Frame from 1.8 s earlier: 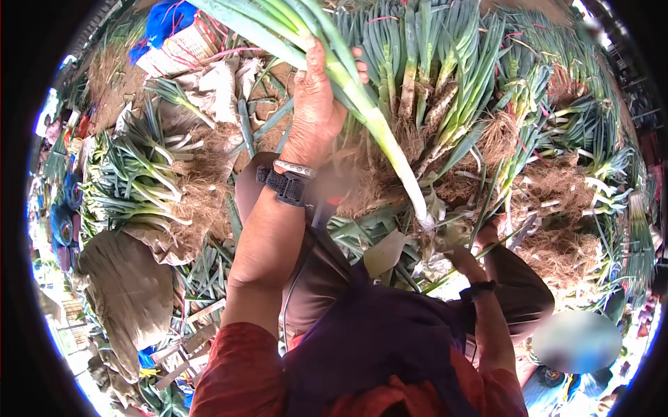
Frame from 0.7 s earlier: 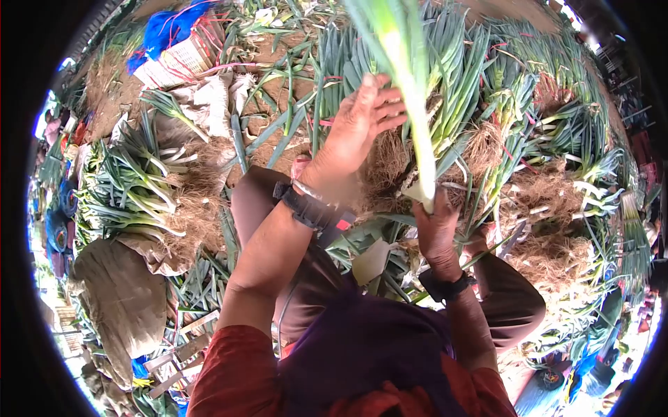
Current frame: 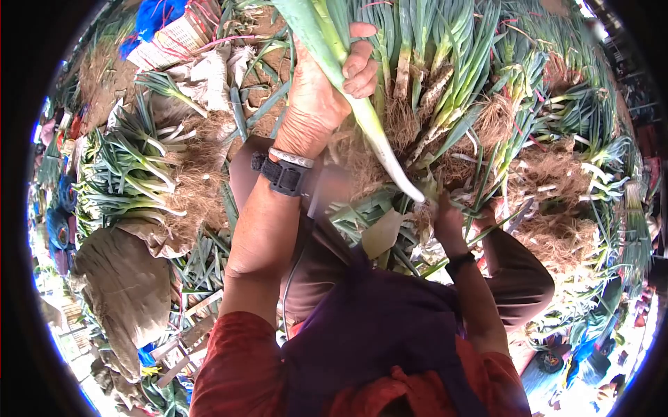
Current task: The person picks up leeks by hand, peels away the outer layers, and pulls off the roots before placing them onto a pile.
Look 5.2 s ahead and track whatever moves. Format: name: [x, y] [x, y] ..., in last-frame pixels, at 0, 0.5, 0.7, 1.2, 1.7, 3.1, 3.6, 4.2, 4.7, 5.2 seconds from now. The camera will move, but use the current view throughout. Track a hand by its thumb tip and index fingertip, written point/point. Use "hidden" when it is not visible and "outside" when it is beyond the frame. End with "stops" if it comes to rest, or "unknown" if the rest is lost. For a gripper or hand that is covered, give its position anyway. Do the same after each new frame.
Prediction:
leek with green leaves: [357, 99] [389, 88] [394, 89] [398, 108] [402, 110] [352, 103] [311, 92] [317, 86] [371, 85] [219, 82]
left hand: [290, 23]/[369, 31] [382, 51]/[382, 36] [390, 55]/[391, 51] [373, 47]/[412, 69] [404, 69]/[412, 66] [343, 31]/[354, 38] [274, 28]/[297, 29] [280, 25]/[301, 21] [369, 61]/[359, 66] [204, 58]/[209, 65]
right hand: [441, 210]/[440, 206] [425, 126]/[423, 112] [403, 108]/[401, 94] [408, 172]/[407, 166] [405, 168]/[419, 159] [389, 207]/[391, 188] [439, 244]/[441, 234] [453, 253]/[451, 246] [411, 137]/[411, 126] [445, 209]/[445, 209]

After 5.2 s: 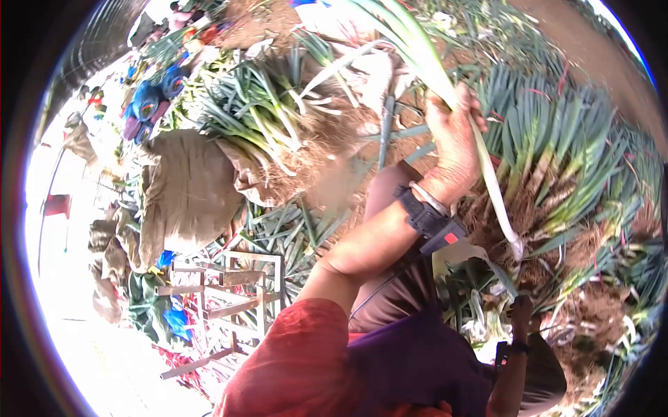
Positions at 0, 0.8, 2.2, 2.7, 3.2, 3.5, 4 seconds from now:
slender leek: hidden [559, 221] [592, 271] [609, 218] [601, 189] [597, 204] [604, 213]
left hand: [461, 83]/[455, 89] [510, 117]/[514, 110] [539, 224]/[541, 216] [574, 243]/[578, 240] [618, 224]/[623, 243] [621, 227]/[623, 271] [610, 272]/[617, 258]
right hand: [515, 299]/[514, 299] [539, 248]/[537, 247] [570, 297]/[563, 294] [543, 288]/[548, 276] [515, 310]/[525, 295] [528, 319]/[540, 304] [551, 320]/[559, 312]

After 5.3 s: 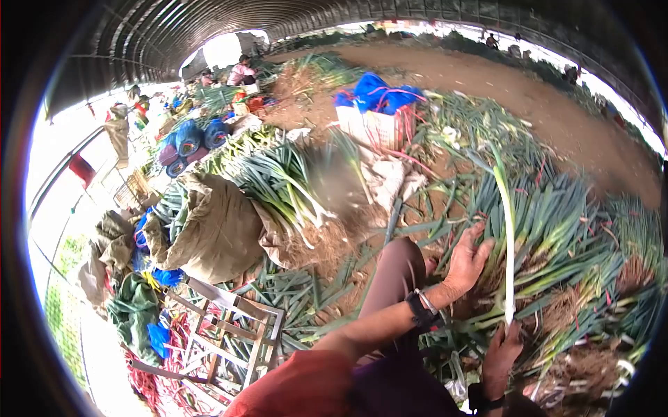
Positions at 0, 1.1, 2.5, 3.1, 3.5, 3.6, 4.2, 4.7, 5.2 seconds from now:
slender leek: [508, 224] [479, 267] [507, 233] [515, 236] [507, 245] [503, 241] [477, 211] [495, 232] [494, 229]
long leek: hidden hidden [551, 278] [524, 266] [513, 267] [510, 264] [491, 231] [500, 257] [500, 246]
left hand: [496, 251]/[488, 233] [500, 283]/[503, 298] [518, 232]/[513, 249] [532, 244]/[530, 246] [523, 258]/[522, 253] [520, 250]/[517, 251] [498, 208]/[493, 210] [511, 242]/[509, 246] [510, 235]/[509, 239]
right hand: [501, 326]/[506, 321] [502, 329]/[506, 324] [529, 288]/[527, 290] [517, 299]/[508, 288] [516, 288]/[521, 285] [520, 292]/[524, 291] [508, 326]/[514, 319] [488, 293]/[492, 292] [511, 298]/[514, 293]

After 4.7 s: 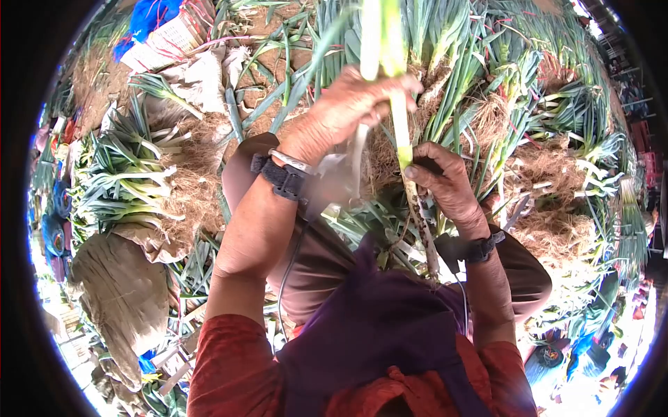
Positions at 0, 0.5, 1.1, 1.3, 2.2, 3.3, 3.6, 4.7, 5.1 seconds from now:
slender leek: [368, 73] [364, 66] [284, 44] [309, 51] [92, 174] hidden hidden hidden hidden
long leek: [399, 109] [389, 88] [326, 68] [348, 72] [103, 146] hidden hidden hidden hidden
left hand: [412, 81]/[410, 86] [399, 65]/[399, 71] [308, 28]/[307, 38] [335, 32]/[333, 43] [77, 140]/[81, 149] [426, 200]/[418, 200] [437, 209]/[430, 198] [436, 129]/[434, 127] [427, 139]/[427, 137]
right hand: [405, 169]/[411, 163] [450, 168]/[448, 154] [443, 221]/[446, 210] [445, 180]/[450, 164] [409, 194]/[415, 194] [429, 202]/[424, 204] [436, 184]/[434, 183] [466, 118]/[456, 115] [472, 164]/[473, 151]

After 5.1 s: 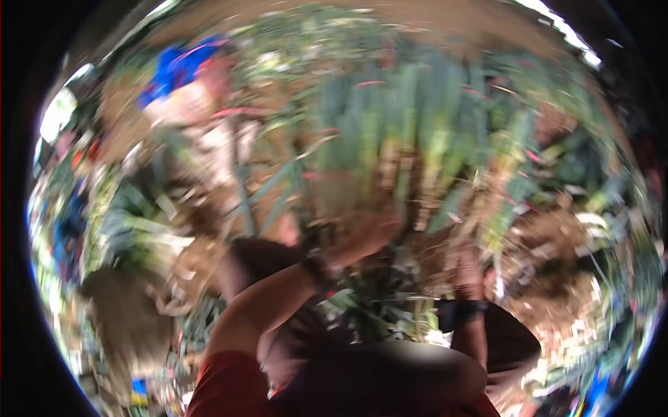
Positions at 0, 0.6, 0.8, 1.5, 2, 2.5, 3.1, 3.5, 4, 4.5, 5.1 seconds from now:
thick leafy leek: hidden [428, 234] [413, 234] [384, 196] [385, 231] [380, 228] [363, 203] [329, 183] [332, 200] [320, 198] [301, 180]
left hand: [393, 230]/[396, 227] [396, 171]/[412, 173] [389, 164]/[404, 158] [392, 177]/[383, 158] [369, 215]/[382, 190] [377, 194]/[379, 178] [358, 164]/[384, 172] [291, 125]/[325, 128] [298, 140]/[338, 145] [282, 144]/[315, 138] [259, 132]/[271, 132]
right hand: [441, 251]/[442, 237] [393, 340]/[400, 329] [403, 335]/[410, 320] [396, 241]/[404, 226] [406, 256]/[396, 246] [381, 257]/[381, 235] [401, 278]/[411, 271] [434, 273]/[438, 266] [359, 255]/[369, 246] [373, 270]/[376, 263] [395, 314]/[395, 304]

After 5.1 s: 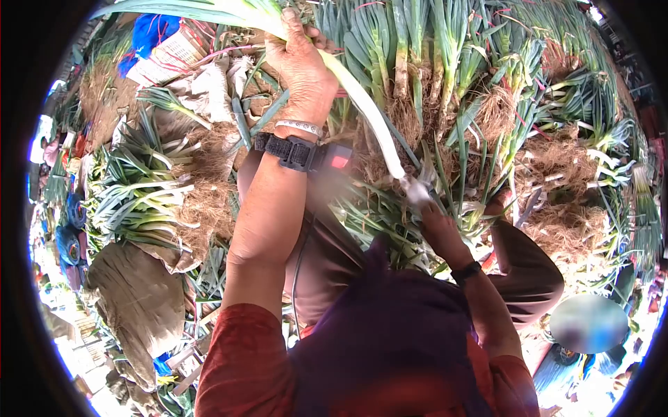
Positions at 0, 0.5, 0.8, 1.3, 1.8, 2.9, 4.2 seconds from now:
thick leafy leek: [332, 65] [333, 69] [337, 86] [326, 79] [313, 94] [292, 92] [514, 125]
left hand: [286, 10]/[298, 14] [303, 15]/[330, 27] [317, 18]/[346, 35] [283, 19]/[323, 33] [264, 30]/[296, 36] [228, 39]/[265, 42] [542, 116]/[537, 121]
right hand: [428, 228]/[427, 217] [421, 164]/[421, 148] [399, 184]/[400, 172] [399, 179]/[394, 166] [406, 175]/[405, 171] [425, 205]/[427, 203] [462, 243]/[466, 229]

